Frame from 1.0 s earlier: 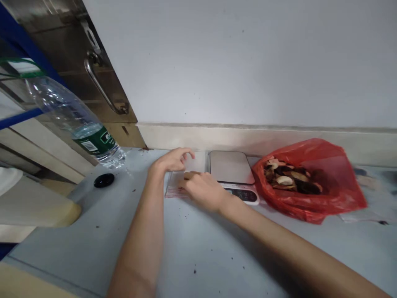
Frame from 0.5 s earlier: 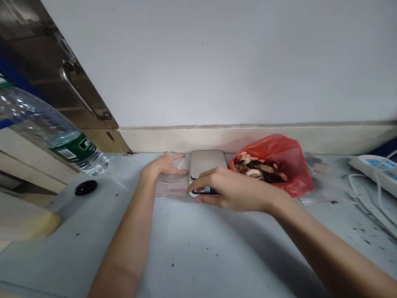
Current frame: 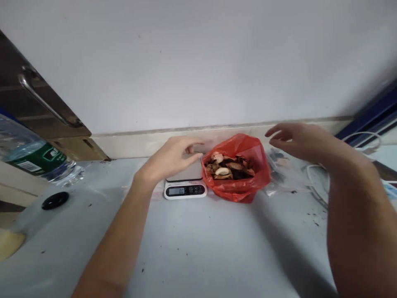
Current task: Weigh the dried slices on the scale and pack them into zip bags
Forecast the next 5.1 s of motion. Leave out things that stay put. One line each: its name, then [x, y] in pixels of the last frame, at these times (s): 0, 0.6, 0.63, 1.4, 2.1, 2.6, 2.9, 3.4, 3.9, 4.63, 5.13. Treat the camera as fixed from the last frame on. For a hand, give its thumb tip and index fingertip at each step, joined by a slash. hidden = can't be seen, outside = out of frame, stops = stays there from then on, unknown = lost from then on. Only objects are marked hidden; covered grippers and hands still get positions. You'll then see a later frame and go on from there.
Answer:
clear zip bag of dried slices: [284, 164] [292, 143] [293, 138] [208, 148] [200, 164] [202, 165] [202, 165] [204, 163] [213, 136] [237, 144] [251, 130]
left hand: [199, 154]/[204, 147] [229, 161]/[236, 154] [229, 158]/[236, 148] [183, 129]/[179, 125] [210, 159]/[206, 163] [206, 159]/[209, 169] [203, 162]/[206, 169] [205, 154]/[208, 160] [190, 129]/[186, 121] [227, 128]/[221, 118] [227, 143]/[224, 136]
right hand: [269, 143]/[258, 141] [287, 140]/[283, 135] [289, 136]/[286, 131] [224, 150]/[237, 151] [207, 157]/[211, 155] [210, 161]/[217, 152] [213, 160]/[219, 153] [217, 157]/[209, 159] [216, 152]/[215, 112] [243, 146]/[252, 150] [255, 141]/[259, 142]

